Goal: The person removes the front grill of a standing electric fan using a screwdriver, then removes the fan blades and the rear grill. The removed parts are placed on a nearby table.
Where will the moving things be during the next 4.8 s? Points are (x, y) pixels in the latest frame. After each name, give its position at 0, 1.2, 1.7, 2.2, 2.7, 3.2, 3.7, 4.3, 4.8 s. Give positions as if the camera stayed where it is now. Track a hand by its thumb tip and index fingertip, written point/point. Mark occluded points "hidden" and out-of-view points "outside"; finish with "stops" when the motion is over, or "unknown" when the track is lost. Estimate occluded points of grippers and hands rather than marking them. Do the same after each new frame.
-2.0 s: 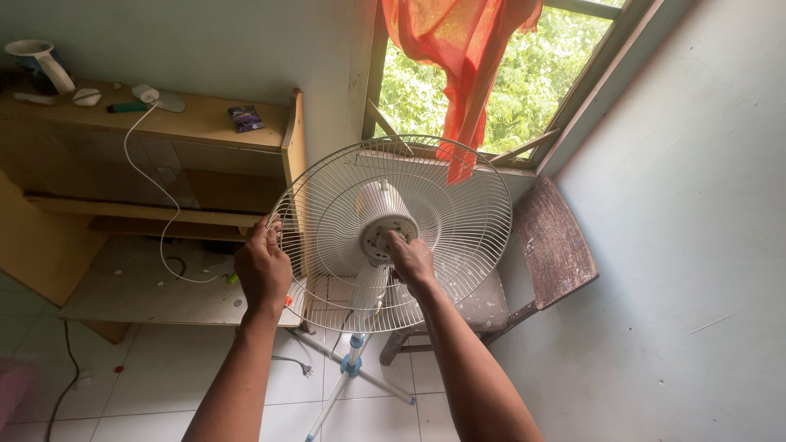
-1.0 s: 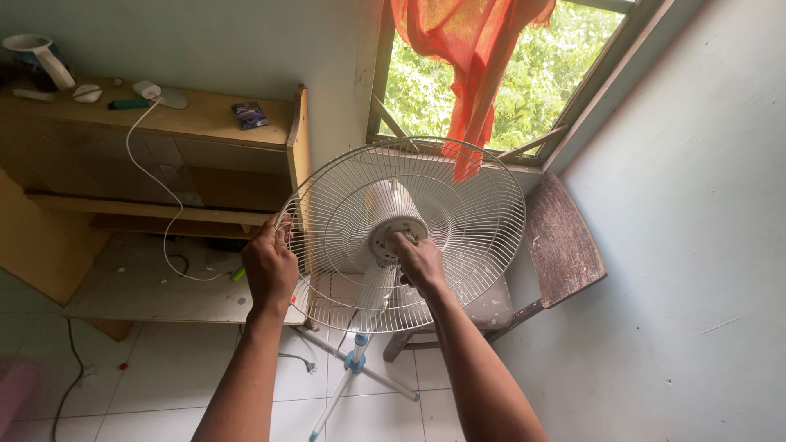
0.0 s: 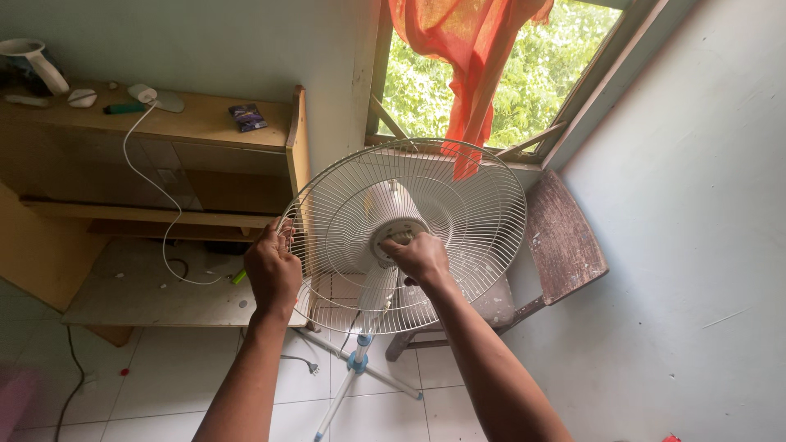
left hand: (276, 245)/(285, 215) (281, 227)/(290, 210) stops
right hand: (384, 243)/(402, 254) (405, 231)/(380, 248) (401, 230)/(385, 259) (383, 250)/(410, 265) (387, 245)/(411, 247) (388, 246)/(406, 236) (408, 264)/(410, 245) (404, 232)/(410, 242) (388, 246)/(419, 245)

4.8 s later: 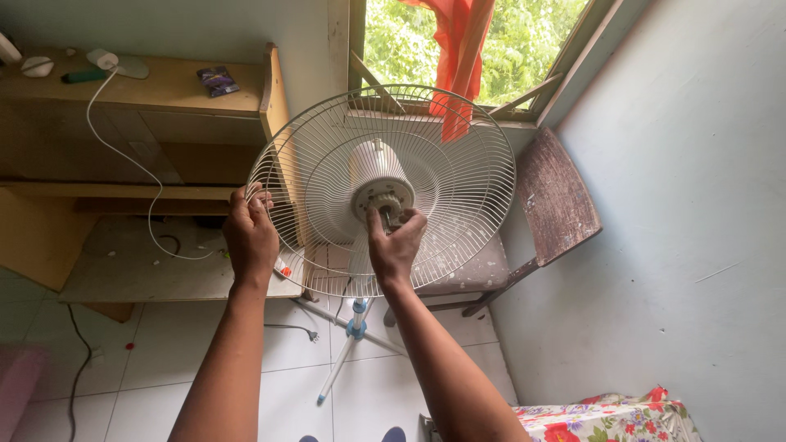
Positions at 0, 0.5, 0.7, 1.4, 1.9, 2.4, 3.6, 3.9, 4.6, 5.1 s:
white ribbed plastic lock nut: (386, 206) (386, 206) (386, 207) (385, 207) (383, 208) (383, 209) (382, 212) (386, 229) (425, 226) (502, 225)
left hand: (254, 198)/(259, 185) (254, 195)/(264, 186) (256, 194)/(265, 186) (258, 195)/(268, 190) (257, 193)/(268, 189) (256, 193)/(267, 188) (254, 196)/(265, 190) (253, 196)/(265, 191) (253, 196)/(264, 192) (256, 205)/(268, 205)
right hand: (367, 212)/(400, 209) (366, 209)/(398, 200) (370, 218)/(386, 199) (369, 208)/(392, 195) (369, 213)/(389, 196) (370, 209)/(389, 196) (374, 223)/(386, 204) (397, 229)/(401, 219) (432, 222)/(428, 220) (512, 216)/(516, 200)

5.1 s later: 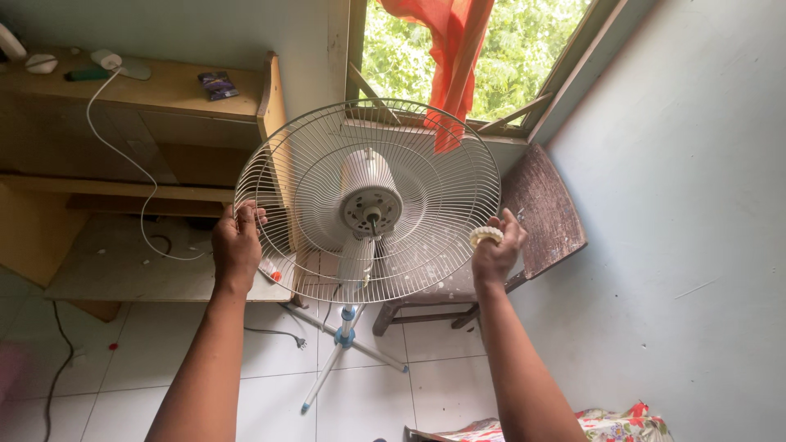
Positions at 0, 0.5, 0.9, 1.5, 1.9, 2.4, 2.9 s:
round wire rear fan grill: (371, 207) (371, 210) (376, 216) (378, 230) (391, 276) (503, 393) outside
white ribbed plastic lock nut: (486, 236) (483, 238) (489, 230) (499, 251) (527, 328) outside outside
left hand: (245, 204)/(258, 205) (244, 213)/(259, 210) (249, 210)/(261, 223) (246, 225)/(263, 228) (248, 238)/(266, 247) (372, 304)/(379, 322) outside
right hand: (496, 227)/(500, 212) (488, 241)/(483, 217) (494, 235)/(484, 214) (502, 255)/(497, 230) (529, 327)/(530, 302) outside outside

